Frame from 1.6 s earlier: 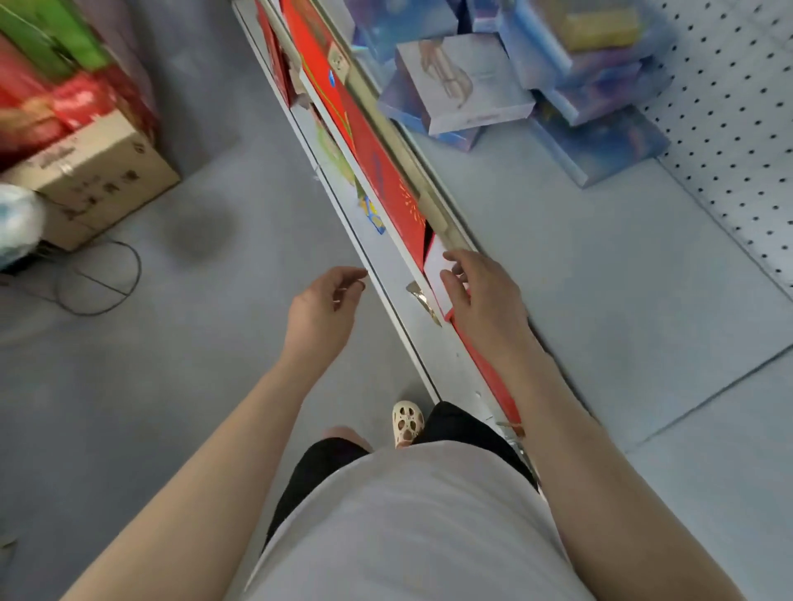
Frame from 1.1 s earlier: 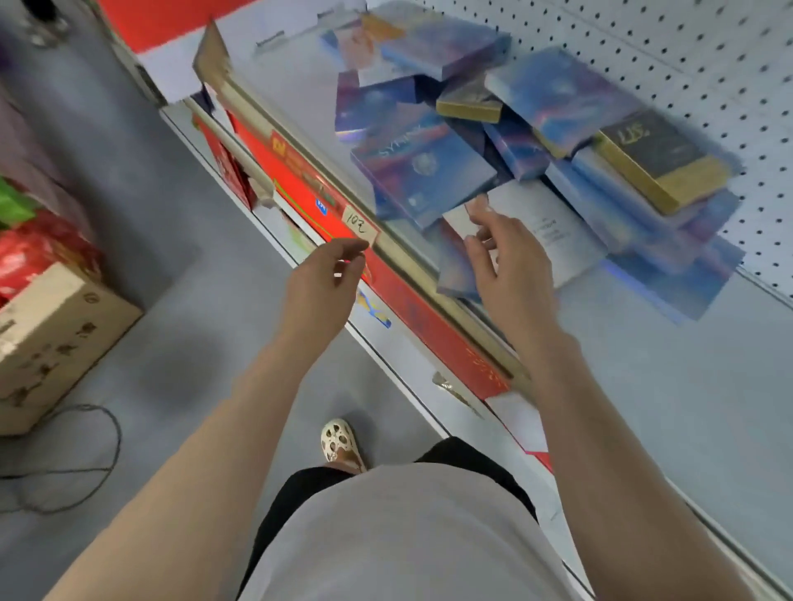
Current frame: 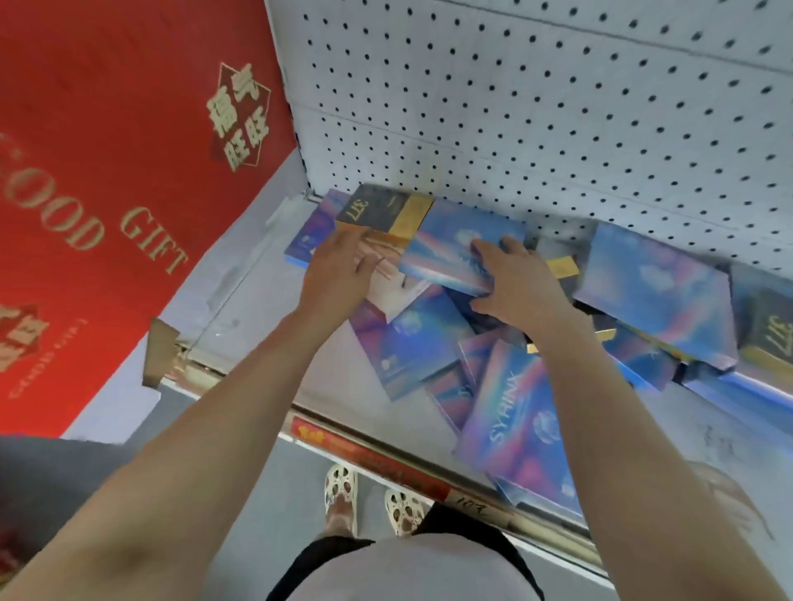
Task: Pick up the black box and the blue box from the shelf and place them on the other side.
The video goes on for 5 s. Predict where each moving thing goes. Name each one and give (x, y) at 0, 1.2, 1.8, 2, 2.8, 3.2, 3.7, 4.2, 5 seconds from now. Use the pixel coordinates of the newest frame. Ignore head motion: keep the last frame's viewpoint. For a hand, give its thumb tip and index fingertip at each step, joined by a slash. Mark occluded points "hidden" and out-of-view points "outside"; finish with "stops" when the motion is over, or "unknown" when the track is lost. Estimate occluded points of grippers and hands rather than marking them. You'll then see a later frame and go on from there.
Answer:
black and gold 377 box: (384, 213) (395, 292) (348, 295) (340, 290) (425, 350) outside outside outside hidden
blue holographic SYRINX box: (461, 245) (441, 240) (434, 249) (441, 245) (560, 480) outside hidden hidden hidden
left hand: (367, 258)/(366, 235) (394, 298)/(378, 248) (333, 276)/(318, 276) (322, 275)/(317, 276) (406, 322)/(417, 332) (563, 537)/(560, 557) outside outside outside
right hand: (478, 303)/(476, 252) (448, 250)/(495, 197) (429, 250)/(477, 213) (452, 220)/(485, 225) (624, 512)/(628, 503) outside unknown

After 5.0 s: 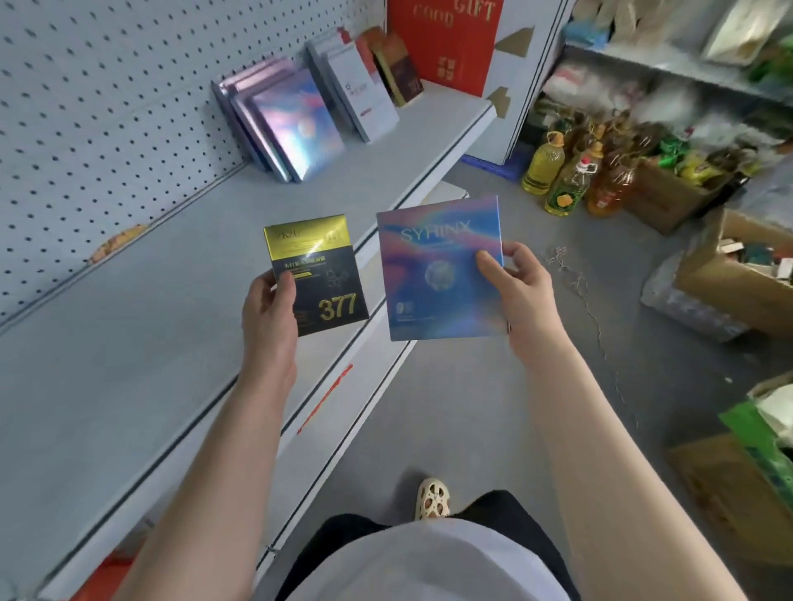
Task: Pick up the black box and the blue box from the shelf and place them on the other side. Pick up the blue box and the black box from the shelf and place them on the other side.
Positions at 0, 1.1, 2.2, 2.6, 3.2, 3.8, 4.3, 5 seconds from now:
black and gold 377 box: (316, 274) (311, 126) (426, 45) (418, 50) (418, 42) (431, 32) hidden hidden
blue holographic SYRINX box: (441, 269) (300, 138) (300, 138) (300, 138) (300, 138) (300, 138) (300, 138) hidden
left hand: (286, 273)/(293, 272) (278, 165)/(278, 164) (426, 87)/(407, 85) (417, 90)/(405, 86) (417, 82)/(405, 79) (382, 129)/(378, 119) (349, 379)/(334, 367) outside
right hand: (479, 250)/(483, 250) (317, 120)/(319, 112) (416, 43)/(414, 34) (413, 66)/(400, 46) (413, 52)/(401, 35) (397, 103)/(386, 100) (343, 289)/(325, 291) outside

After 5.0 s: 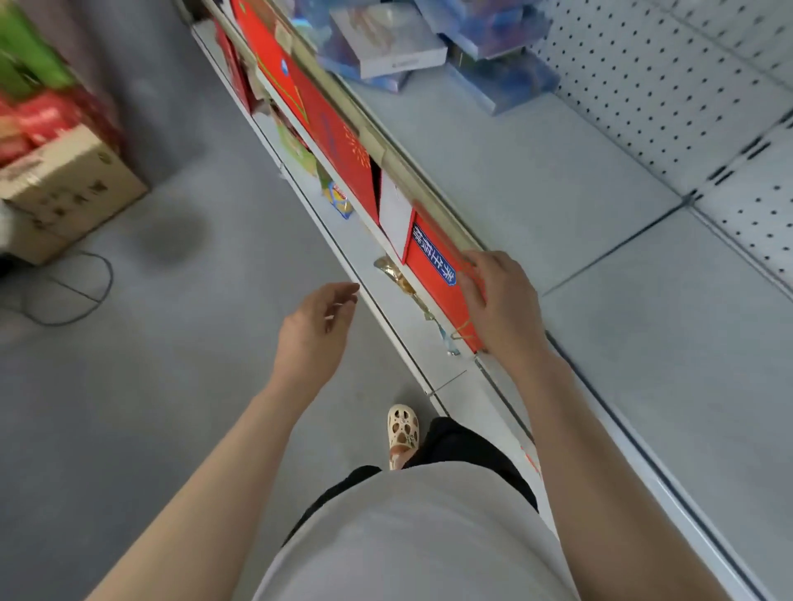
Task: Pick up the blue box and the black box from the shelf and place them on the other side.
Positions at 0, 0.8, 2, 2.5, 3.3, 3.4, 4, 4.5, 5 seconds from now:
black and gold 377 box: hidden outside outside outside outside outside (363, 109) (388, 341) outside
blue holographic SYRINX box: hidden outside outside outside outside outside outside (430, 212) (697, 452)
left hand: (344, 305)/(359, 289) (271, 16)/(284, 6) outside outside outside outside outside (449, 175)/(453, 175) (725, 390)/(725, 393)
right hand: (464, 273)/(466, 257) (369, 5)/outside outside outside outside outside (372, 99)/(375, 116) (403, 374)/(397, 376) outside

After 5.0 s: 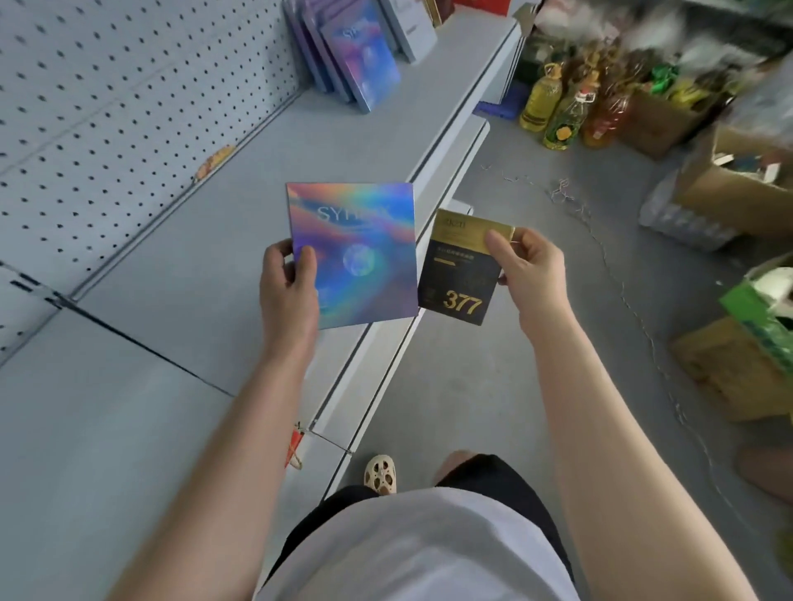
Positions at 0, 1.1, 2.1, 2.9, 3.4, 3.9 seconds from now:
black and gold 377 box: (465, 266) (510, 19) outside stops
blue holographic SYRINX box: (354, 255) (454, 31) (446, 11) (415, 36) (387, 44) (389, 43)
left hand: (306, 248)/(308, 248) (432, 27)/(427, 32) (431, 13)/(426, 15) (408, 62)/(386, 59) (394, 79)/(363, 65) (397, 73)/(370, 70)
right hand: (490, 232)/(491, 246) outside outside (416, 7)/outside (388, 19)/outside (389, 18)/outside

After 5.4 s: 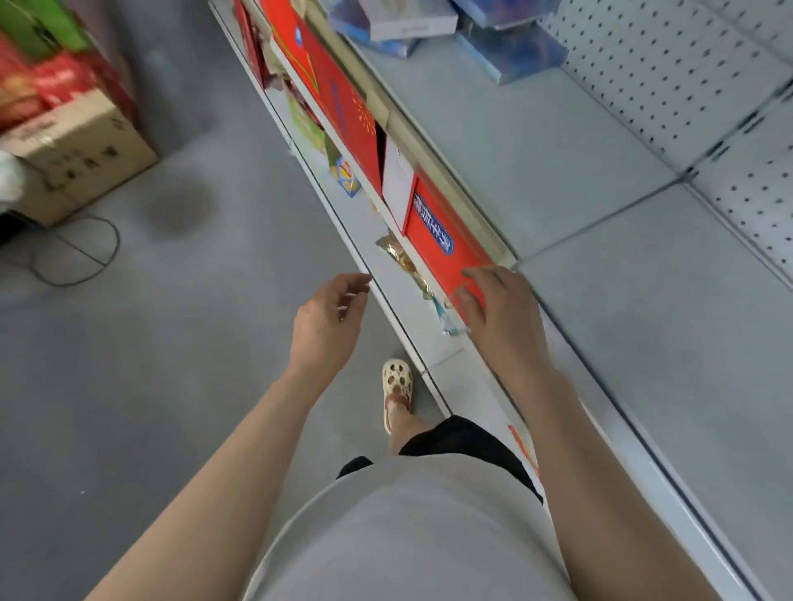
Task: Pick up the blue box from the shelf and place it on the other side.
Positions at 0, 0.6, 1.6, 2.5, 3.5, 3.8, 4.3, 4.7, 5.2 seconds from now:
blue holographic SYRINX box: (508, 7) (508, 7) (482, 60) (503, 108) (418, 81) (349, 128) (350, 407) outside outside
blue holographic SYRINX box: hidden outside outside outside outside (376, 52) (417, 269) (581, 457) outside
left hand: (358, 295)/(372, 280) (347, 37)/(359, 23) outside outside outside (395, 36)/(396, 43) (449, 232)/(441, 239) (596, 384)/(591, 395) outside
right hand: (463, 290)/(468, 276) (463, 5)/outside outside (517, 21)/(538, 42) (437, 69)/(438, 82) (370, 156)/(371, 170) (397, 505)/(402, 517) outside outside

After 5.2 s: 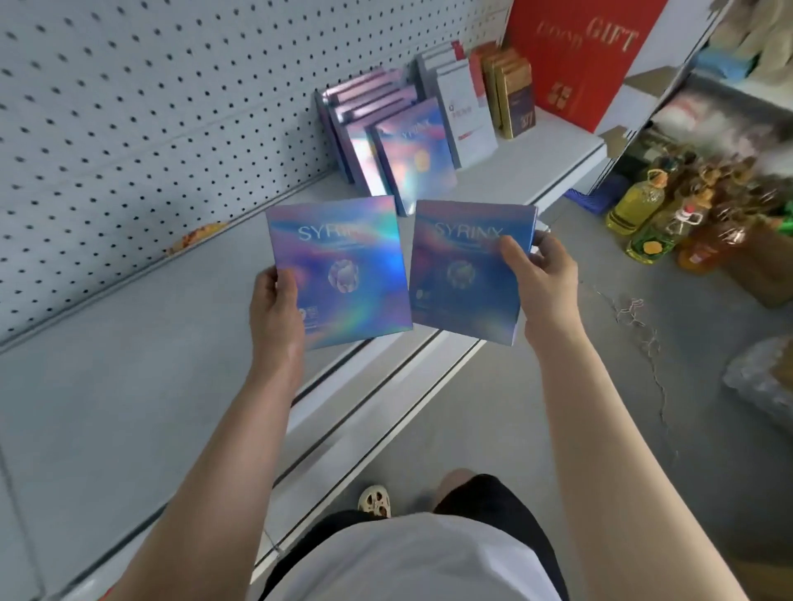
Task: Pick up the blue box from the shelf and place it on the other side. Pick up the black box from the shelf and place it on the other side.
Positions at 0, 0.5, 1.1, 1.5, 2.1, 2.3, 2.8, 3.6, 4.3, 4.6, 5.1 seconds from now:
blue holographic SYRINX box: (471, 270) (462, 107) (462, 88) (498, 44) (498, 44) (498, 44) (498, 44) hidden hidden hidden hidden
blue holographic SYRINX box: (341, 271) (351, 200) (378, 177) (439, 167) (437, 153) (438, 152) (446, 149) hidden hidden hidden hidden
left hand: (284, 271)/(294, 277) (305, 223)/(323, 230) (336, 202)/(351, 204) (405, 185)/(402, 182) (421, 192)/(390, 170) (421, 192)/(390, 168) (383, 224)/(378, 208) outside unknown
right hand: (505, 236)/(509, 237) (436, 145)/(437, 132) (419, 156)/(418, 109) (435, 151)/(427, 126) (440, 152)/(430, 107) (440, 152)/(432, 109) (436, 154)/(426, 130) outside outside outside outside

